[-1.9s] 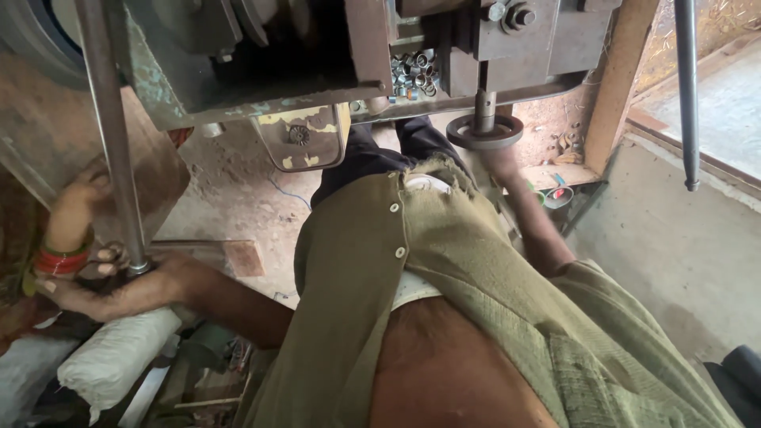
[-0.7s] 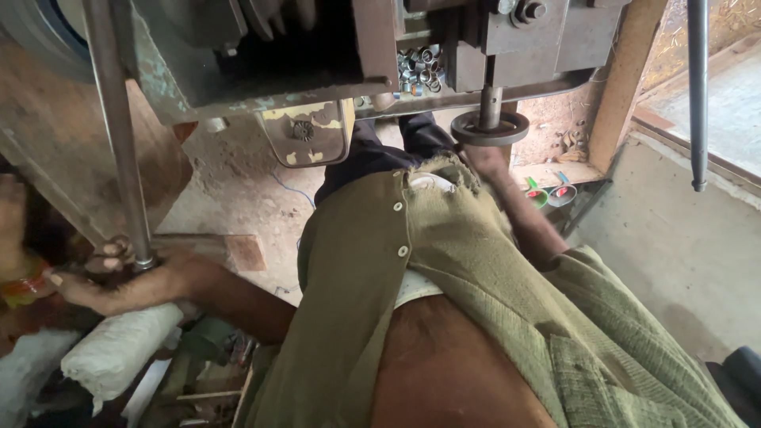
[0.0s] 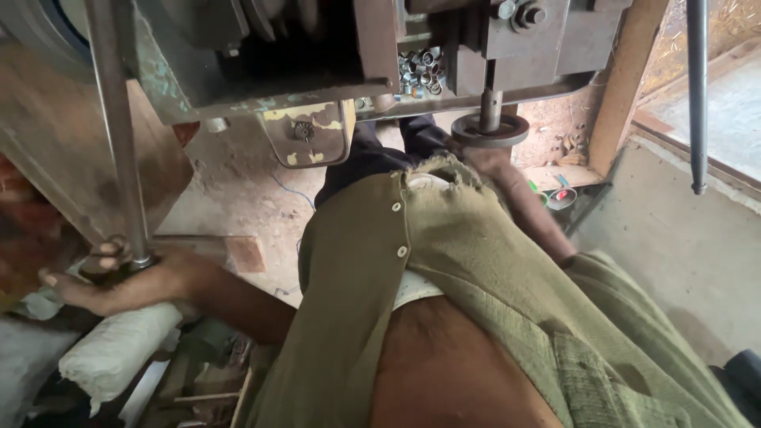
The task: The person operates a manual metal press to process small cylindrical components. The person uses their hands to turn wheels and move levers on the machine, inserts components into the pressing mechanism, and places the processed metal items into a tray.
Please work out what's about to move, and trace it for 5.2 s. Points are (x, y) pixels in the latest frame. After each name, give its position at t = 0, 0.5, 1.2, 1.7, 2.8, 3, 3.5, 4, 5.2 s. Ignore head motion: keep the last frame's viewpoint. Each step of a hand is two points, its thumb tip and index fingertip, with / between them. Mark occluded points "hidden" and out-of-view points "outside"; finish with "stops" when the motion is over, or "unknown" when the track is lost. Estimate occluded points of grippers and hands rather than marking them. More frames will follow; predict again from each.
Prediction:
left hand: (111, 248)/(61, 281) (93, 287)/(49, 276) (73, 299)/(42, 274) (106, 281)/(59, 278) (82, 308)/(46, 280) (106, 302)/(57, 287) (100, 301)/(51, 286) (117, 253)/(65, 286) (111, 270)/(61, 286)
right hand: (467, 140)/(462, 130) (468, 141)/(464, 144) (535, 119)/(496, 130) (498, 148)/(489, 148) (493, 140)/(479, 141) (545, 121)/(503, 120) (494, 132)/(478, 141) (484, 156)/(477, 153) (542, 122)/(500, 125)

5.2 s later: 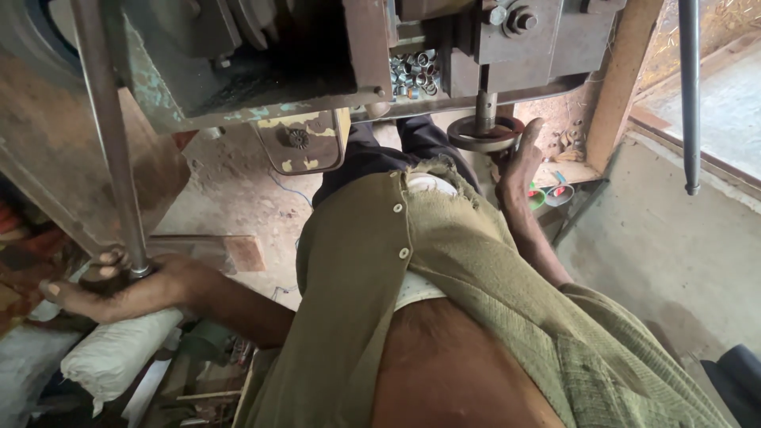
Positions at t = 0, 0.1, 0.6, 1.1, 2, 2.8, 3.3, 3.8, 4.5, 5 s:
left hand: (110, 271)/(59, 288) (112, 272)/(67, 289) (110, 260)/(68, 289) (120, 254)/(69, 293) (108, 283)/(58, 291) (123, 267)/(64, 288) (110, 275)/(59, 295) (70, 302)/(37, 274) (111, 266)/(57, 281) (118, 266)/(71, 284)
right hand: (541, 122)/(499, 125) (547, 121)/(499, 130) (479, 136)/(473, 138) (469, 159)/(458, 164) (469, 142)/(467, 138) (501, 136)/(482, 143) (480, 163)/(474, 156) (460, 151)/(452, 139) (544, 123)/(500, 126) (517, 130)/(493, 138)

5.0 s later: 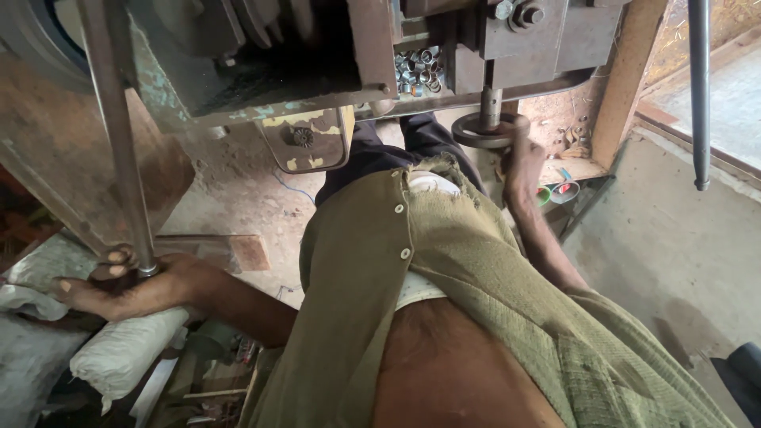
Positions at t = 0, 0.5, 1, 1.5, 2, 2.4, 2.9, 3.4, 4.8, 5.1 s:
left hand: (121, 266)/(75, 284) (119, 251)/(68, 286) (96, 291)/(51, 279) (110, 280)/(56, 288) (112, 261)/(69, 285) (122, 253)/(77, 281) (135, 238)/(76, 292) (97, 291)/(53, 278) (131, 251)/(70, 283) (125, 250)/(70, 286)
right hand: (521, 126)/(496, 134) (497, 155)/(487, 152) (463, 141)/(458, 134) (474, 141)/(465, 137) (557, 118)/(510, 130) (467, 139)/(467, 136) (461, 151)/(461, 143) (484, 151)/(480, 138) (474, 138)/(463, 144) (502, 146)/(494, 145)

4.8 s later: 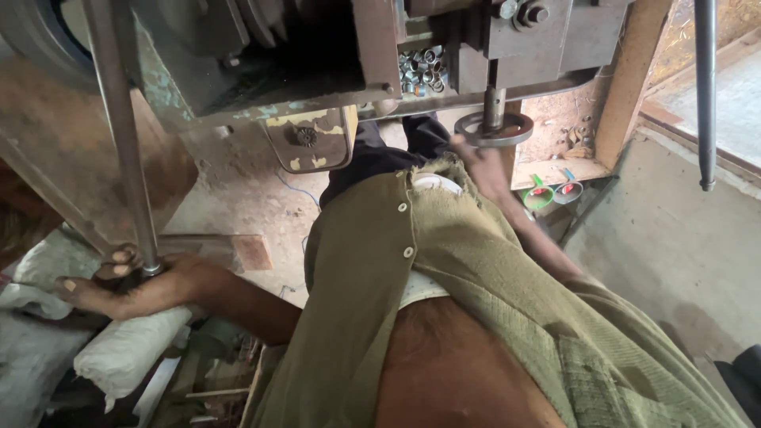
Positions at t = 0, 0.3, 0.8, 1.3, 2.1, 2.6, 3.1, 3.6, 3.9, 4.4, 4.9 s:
left hand: (134, 255)/(75, 287) (129, 253)/(75, 290) (119, 252)/(72, 289) (115, 291)/(58, 290) (124, 263)/(72, 295) (135, 261)/(78, 298) (139, 245)/(84, 299) (113, 284)/(63, 294) (118, 260)/(67, 295) (122, 268)/(74, 290) (128, 255)/(75, 296)
right hand: (474, 137)/(463, 144) (502, 146)/(495, 145) (465, 135)/(461, 131) (466, 141)/(460, 134) (546, 115)/(503, 124) (503, 139)/(495, 145) (475, 133)/(467, 122) (465, 139)/(462, 130) (537, 125)/(503, 122) (549, 116)/(508, 122) (495, 127)/(489, 136)

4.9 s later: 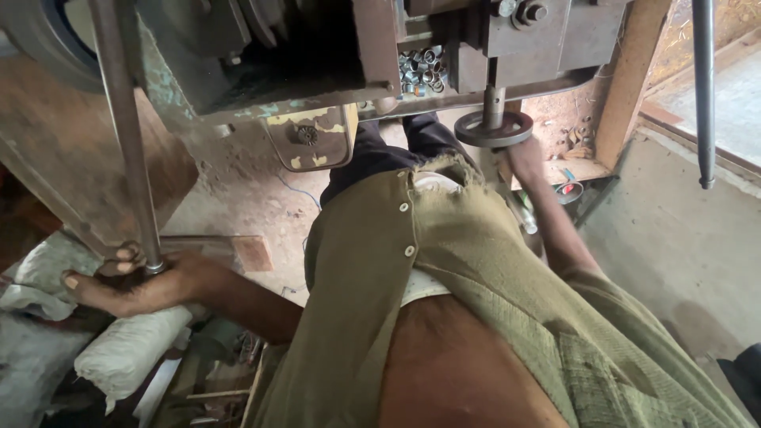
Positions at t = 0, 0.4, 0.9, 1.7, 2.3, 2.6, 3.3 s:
long steel lever with knob: (128, 134) (145, 139) (130, 132) stops
left hand: (135, 247)/(82, 287) (150, 238)/(99, 293) (123, 260)/(72, 280) (118, 253)/(70, 290) (133, 258)/(83, 287) (135, 246)/(86, 290) (122, 257)/(78, 290)
right hand: (500, 129)/(494, 138) (480, 137)/(473, 129) (502, 142)/(499, 130) (556, 119)/(510, 131) (497, 136)/(495, 133) (467, 151)/(466, 142) (480, 134)/(475, 129)

